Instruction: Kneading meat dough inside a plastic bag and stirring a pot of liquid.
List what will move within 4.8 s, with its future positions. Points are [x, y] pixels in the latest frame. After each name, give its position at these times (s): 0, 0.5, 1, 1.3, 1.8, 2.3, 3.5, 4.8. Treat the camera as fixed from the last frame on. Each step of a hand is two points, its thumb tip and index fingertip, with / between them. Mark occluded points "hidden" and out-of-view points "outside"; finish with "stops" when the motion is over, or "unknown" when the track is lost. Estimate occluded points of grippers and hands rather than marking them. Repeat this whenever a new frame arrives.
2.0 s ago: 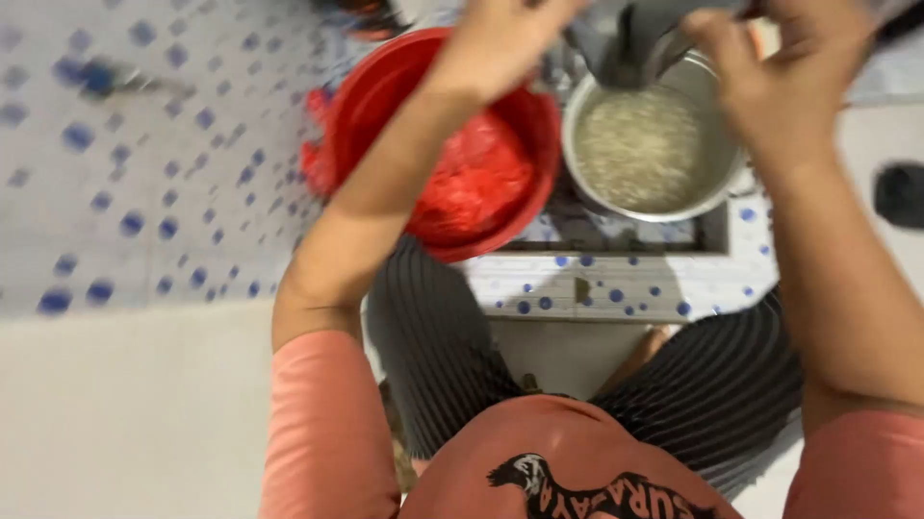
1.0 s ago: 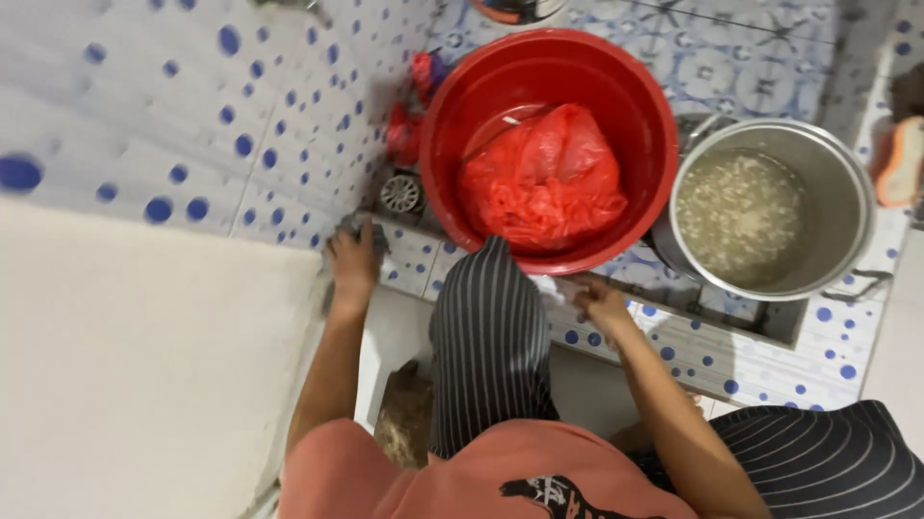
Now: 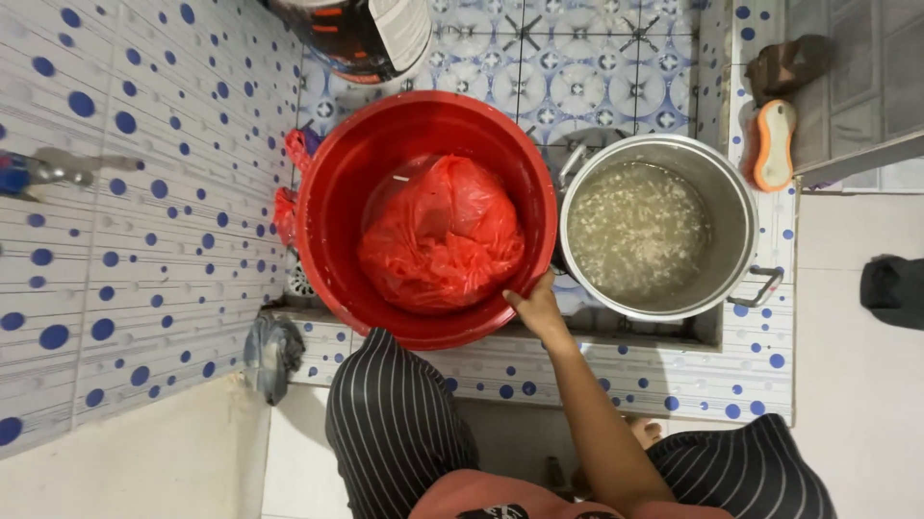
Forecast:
red plastic bag of meat dough: [440, 235] [440, 235] [440, 235] [440, 235] [440, 235] [440, 235] [439, 225] [416, 229]
left hand: [401, 488]/[390, 476] [320, 386]/[327, 372] [394, 178]/[387, 178] [398, 179]/[392, 166] [394, 174]/[392, 179] [383, 181]/[387, 185] [391, 262]/[391, 257] [368, 295]/[373, 289]
right hand: [502, 289]/[541, 264] [525, 320]/[546, 273] [643, 441]/[657, 385] [654, 421]/[674, 370] [640, 416]/[658, 364] [641, 411]/[660, 360] [634, 434]/[651, 383] [450, 298]/[444, 302]

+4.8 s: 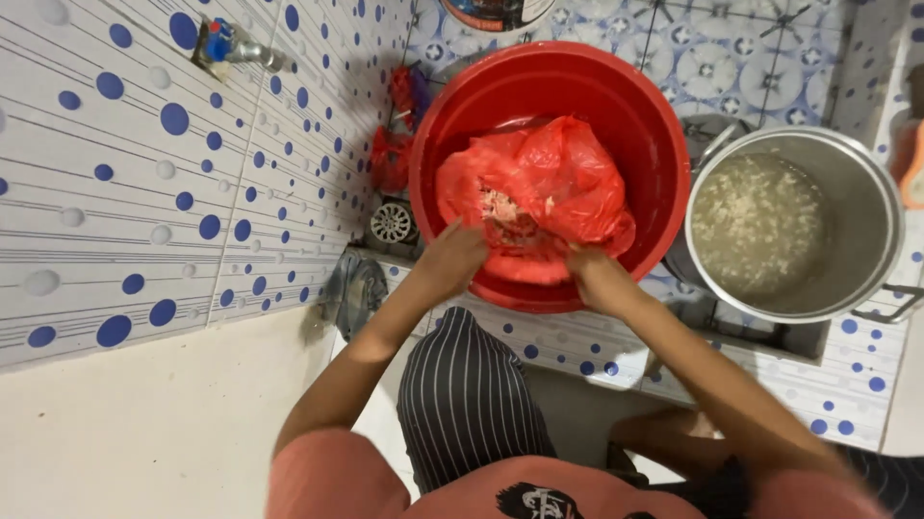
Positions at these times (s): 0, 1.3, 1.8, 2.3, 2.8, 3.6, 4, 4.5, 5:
red plastic basin: [549, 176] [549, 176] [549, 176] [549, 176] [549, 176] [556, 158] stops
red plastic bag of meat dough: [534, 199] [537, 198] [528, 208] [556, 192] [544, 190] [566, 166] [566, 166] [563, 175] [557, 179]
left hand: [484, 258]/[489, 253] [494, 170]/[507, 163] [503, 169]/[500, 173] [470, 153]/[449, 114] [480, 172]/[481, 150] [494, 249]/[426, 209] [483, 219]/[494, 198] [549, 306]/[556, 302] [548, 193]/[551, 189]
right hand: [566, 274]/[559, 278] [600, 207]/[583, 203] [589, 184]/[604, 132] [656, 143]/[668, 113] [613, 249]/[617, 253] [621, 237]/[651, 228] [618, 256]/[655, 252] [619, 272]/[604, 256] [585, 254]/[584, 245]

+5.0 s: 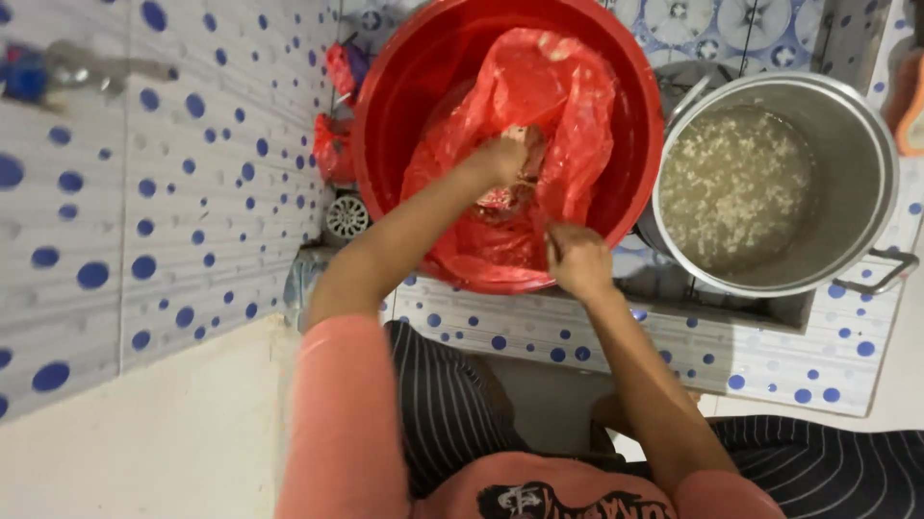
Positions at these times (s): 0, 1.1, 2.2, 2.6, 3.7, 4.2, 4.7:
red plastic bag of meat dough: [517, 159] [508, 161] [504, 154] [508, 152] [469, 254] stops
left hand: [512, 173]/[516, 167] [500, 149]/[498, 151] [489, 99]/[493, 86] [486, 127]/[491, 110] unknown
right hand: [548, 243]/[546, 233] [547, 236]/[546, 237] [548, 241]/[548, 239] [554, 246]/[547, 242] [750, 343]/[736, 303] [771, 343]/[758, 302] [755, 366]/[740, 315]

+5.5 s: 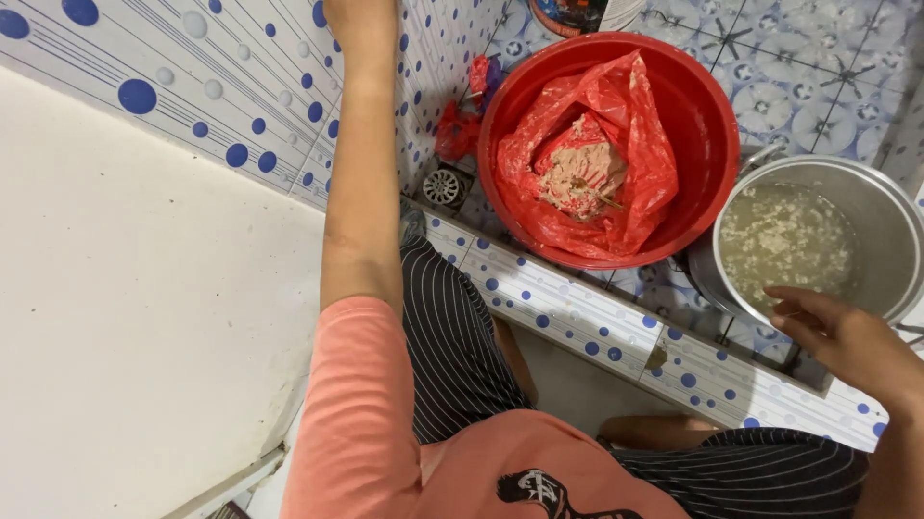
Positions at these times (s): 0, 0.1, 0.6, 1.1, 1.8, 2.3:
left hand: outside outside outside/[406, 2] [399, 8]/[405, 9] [406, 9]/[414, 7] outside/[412, 13]

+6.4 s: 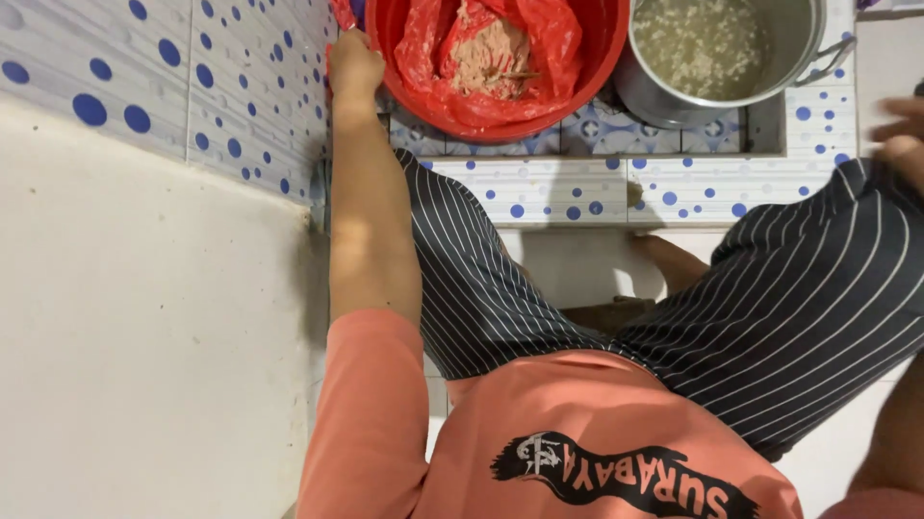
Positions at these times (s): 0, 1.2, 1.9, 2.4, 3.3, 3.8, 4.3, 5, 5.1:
red plastic bag of meat dough: [488, 55] [488, 55] [488, 55] [488, 55] [488, 66] [487, 79] [480, 73] [492, 51] [492, 46]
left hand: [367, 57]/[370, 59] [363, 100]/[354, 84] [388, 76]/[366, 70] [402, 104]/[366, 88] [469, 95]/[467, 94] [449, 63]/[442, 49] [439, 31]/[435, 61] [463, 10]/[459, 6] [470, 3]/outside
right hand: [889, 139]/[881, 106] [760, 108]/[773, 74] [624, 136]/[617, 126] [538, 137]/[544, 124] [534, 82]/[526, 86] [525, 110]/[528, 111] [514, 95]/[513, 93] [535, 65]/[525, 64] [532, 69]/[522, 65]

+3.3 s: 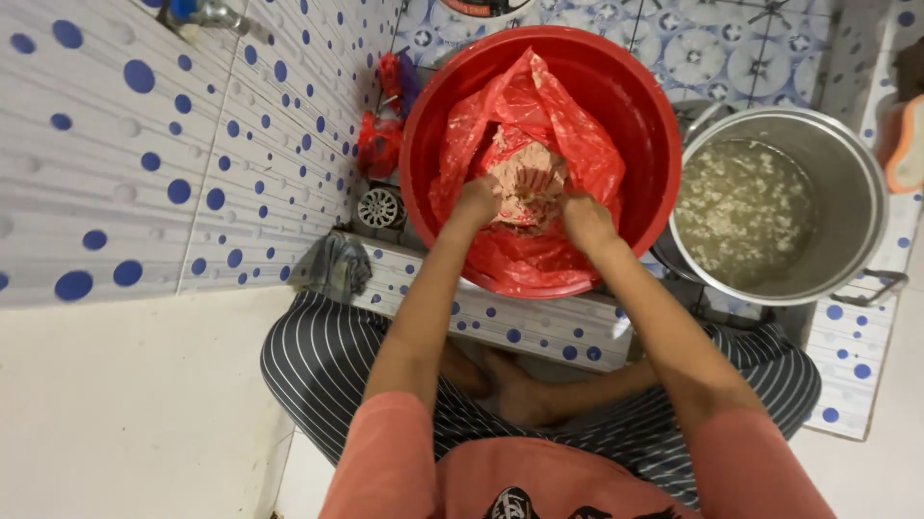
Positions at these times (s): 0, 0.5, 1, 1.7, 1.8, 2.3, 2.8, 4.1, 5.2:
gold metal spoon: [544, 199] [544, 199] [544, 199] hidden hidden hidden hidden [580, 110] [610, 180]
left hand: [500, 195]/[499, 191] [485, 168]/[483, 150] [481, 138]/[473, 155] [508, 140]/[506, 129] [515, 141]/[516, 131] [504, 127]/[507, 124] [456, 105]/[465, 91] [562, 101]/[576, 58] [600, 232]/[577, 196]
right hand: [568, 206]/[559, 205] [555, 216]/[559, 216] [547, 206]/[547, 201] [574, 191]/[564, 183] [569, 193]/[561, 183] [615, 182]/[614, 186] [616, 153]/[617, 151] [606, 151]/[593, 133] [627, 219]/[620, 200]

